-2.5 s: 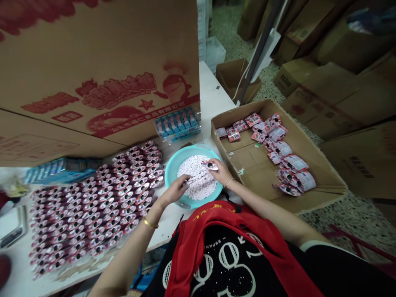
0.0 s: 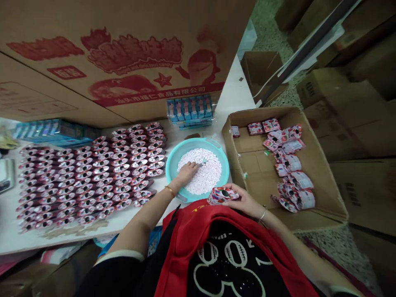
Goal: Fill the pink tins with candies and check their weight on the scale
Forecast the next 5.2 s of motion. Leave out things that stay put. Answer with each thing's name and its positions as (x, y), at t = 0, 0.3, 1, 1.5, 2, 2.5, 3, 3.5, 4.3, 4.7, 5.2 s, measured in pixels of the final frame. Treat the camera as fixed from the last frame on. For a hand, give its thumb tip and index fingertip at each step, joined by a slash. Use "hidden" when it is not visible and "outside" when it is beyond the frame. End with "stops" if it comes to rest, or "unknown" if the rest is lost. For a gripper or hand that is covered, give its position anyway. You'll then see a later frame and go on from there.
metal scoop: (199, 165) (200, 180) (203, 170) (187, 177) (206, 175) (199, 169) (192, 159) (198, 175) (196, 181) (150, 175) (158, 171)
pink candy tin: (223, 196) (231, 174) (210, 172) (218, 165) (223, 161) (210, 168) (213, 171) (221, 165) (198, 187) (160, 176) (158, 179)
pink candy tin: hidden hidden hidden hidden hidden hidden hidden hidden hidden (296, 174) (255, 172)
left hand: (194, 169)/(198, 168) (198, 184)/(204, 182) (197, 173)/(200, 173) (180, 177)/(185, 178) (203, 178)/(207, 173) (191, 172)/(193, 172) (182, 166)/(187, 163) (193, 180)/(196, 176) (191, 190)/(189, 182) (155, 183)/(149, 183) (160, 180)/(152, 174)
right hand: (224, 201)/(223, 189) (226, 178)/(232, 171) (213, 176)/(208, 167) (218, 170)/(218, 162) (221, 166)/(224, 159) (215, 174)/(210, 165) (213, 175)/(212, 168) (221, 170)/(220, 163) (194, 191)/(192, 181) (286, 168)/(295, 166) (251, 171)/(259, 166)

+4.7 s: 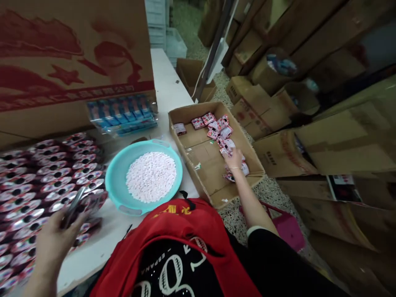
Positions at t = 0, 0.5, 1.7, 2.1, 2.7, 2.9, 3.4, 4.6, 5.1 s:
metal scoop: (74, 206) (92, 198) (146, 181) (150, 176) (153, 180) (161, 188) (148, 180) (79, 216) (84, 207)
pink candy tin: (229, 154) (205, 163) (168, 168) (169, 166) (171, 163) (171, 162) (161, 171) (88, 221) (97, 213)
left hand: (85, 213)/(75, 217) (96, 208)/(82, 204) (137, 187)/(143, 181) (138, 184)/(148, 177) (150, 186)/(156, 182) (155, 196)/(164, 189) (135, 189)/(143, 183) (88, 228)/(79, 221) (95, 214)/(79, 208)
right hand: (222, 152)/(227, 148) (201, 163)/(207, 157) (170, 173)/(168, 166) unknown

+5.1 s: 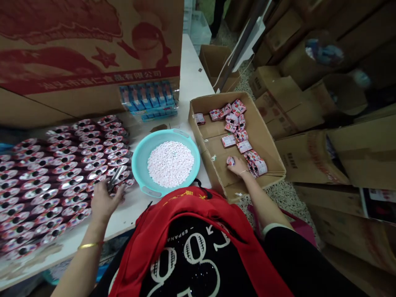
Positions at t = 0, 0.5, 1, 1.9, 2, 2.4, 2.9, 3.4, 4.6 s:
metal scoop: (115, 177) (161, 177) (180, 163) (171, 153) (164, 145) (170, 158) (171, 171) (172, 159) (122, 185)
pink candy tin: (231, 162) (223, 152) (196, 153) (184, 156) (184, 153) (191, 150) (191, 151) (180, 161) (124, 191)
left hand: (123, 185)/(112, 178) (155, 180)/(157, 179) (178, 164)/(178, 162) (160, 156)/(164, 158) (155, 152)/(158, 150) (169, 163)/(173, 160) (169, 177)/(174, 171) (163, 162)/(168, 161) (129, 194)/(117, 187)
right hand: (228, 166)/(230, 158) (226, 148)/(225, 146) (200, 155)/(199, 146) (182, 163)/(188, 156) (184, 160)/(190, 154) (190, 157)/(195, 151) (189, 157)/(195, 152) (182, 165)/(181, 157) (221, 144)/(226, 136)

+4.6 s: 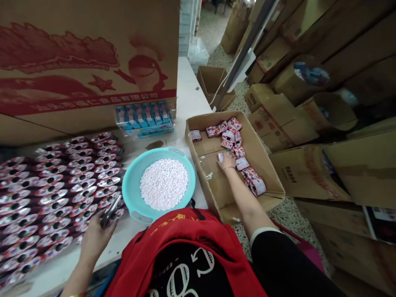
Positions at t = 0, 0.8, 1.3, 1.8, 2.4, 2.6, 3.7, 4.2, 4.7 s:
metal scoop: (112, 209) (173, 187) (160, 183) (161, 176) (170, 188) (172, 193) (170, 188) (106, 234) (134, 217)
pink candy tin: (222, 157) (212, 169) (186, 177) (179, 183) (190, 177) (190, 177) (168, 198) (105, 247) (119, 228)
left hand: (119, 219)/(107, 211) (173, 191)/(175, 191) (153, 189)/(155, 186) (149, 182)/(154, 181) (167, 196)/(173, 192) (169, 201)/(177, 193) (163, 205)/(162, 191) (108, 245)/(104, 235) unknown
right hand: (219, 161)/(224, 153) (210, 173)/(217, 164) (186, 182)/(186, 174) (179, 186)/(178, 178) (187, 182)/(191, 173) (187, 181)/(192, 172) (165, 202)/(164, 193) (184, 184)/(183, 178) (247, 182)/(256, 176)

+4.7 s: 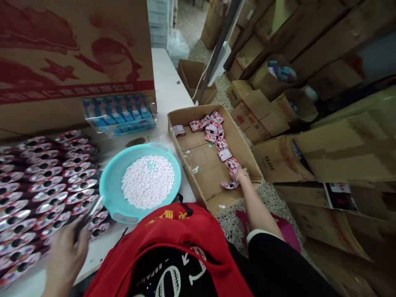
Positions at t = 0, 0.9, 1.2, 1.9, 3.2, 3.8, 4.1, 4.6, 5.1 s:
metal scoop: (115, 219) (155, 192) (148, 186) (140, 166) (146, 178) (136, 177) (137, 181) (157, 190) (143, 188)
pink candy tin: (235, 170) (181, 174) (170, 172) (166, 174) (160, 178) (155, 186) (152, 189) (169, 171) (159, 185)
right hand: (230, 172)/(238, 166) (177, 179)/(182, 170) (172, 179)/(169, 171) (169, 180)/(164, 169) (166, 183)/(156, 174) (155, 194)/(156, 183) (151, 195)/(151, 184) (167, 176)/(170, 167) (159, 187)/(155, 179)

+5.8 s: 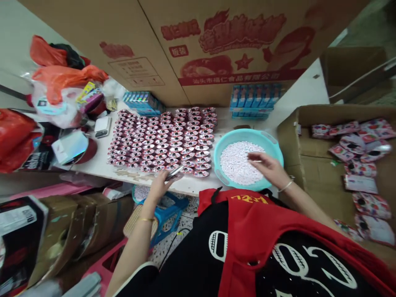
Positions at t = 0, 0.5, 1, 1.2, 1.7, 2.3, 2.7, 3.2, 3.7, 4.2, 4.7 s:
metal scoop: (174, 172) (207, 155) (236, 140) (247, 147) (241, 169) (254, 154) (236, 146) (240, 167) (248, 156) (252, 152) (232, 151)
pink candy tin: (348, 231) (333, 214) (346, 190) (353, 178) (291, 160) (263, 156) (269, 153) (273, 152) (271, 151) (263, 153) (258, 156)
right hand: (250, 162)/(248, 156) (331, 209)/(345, 203) unknown

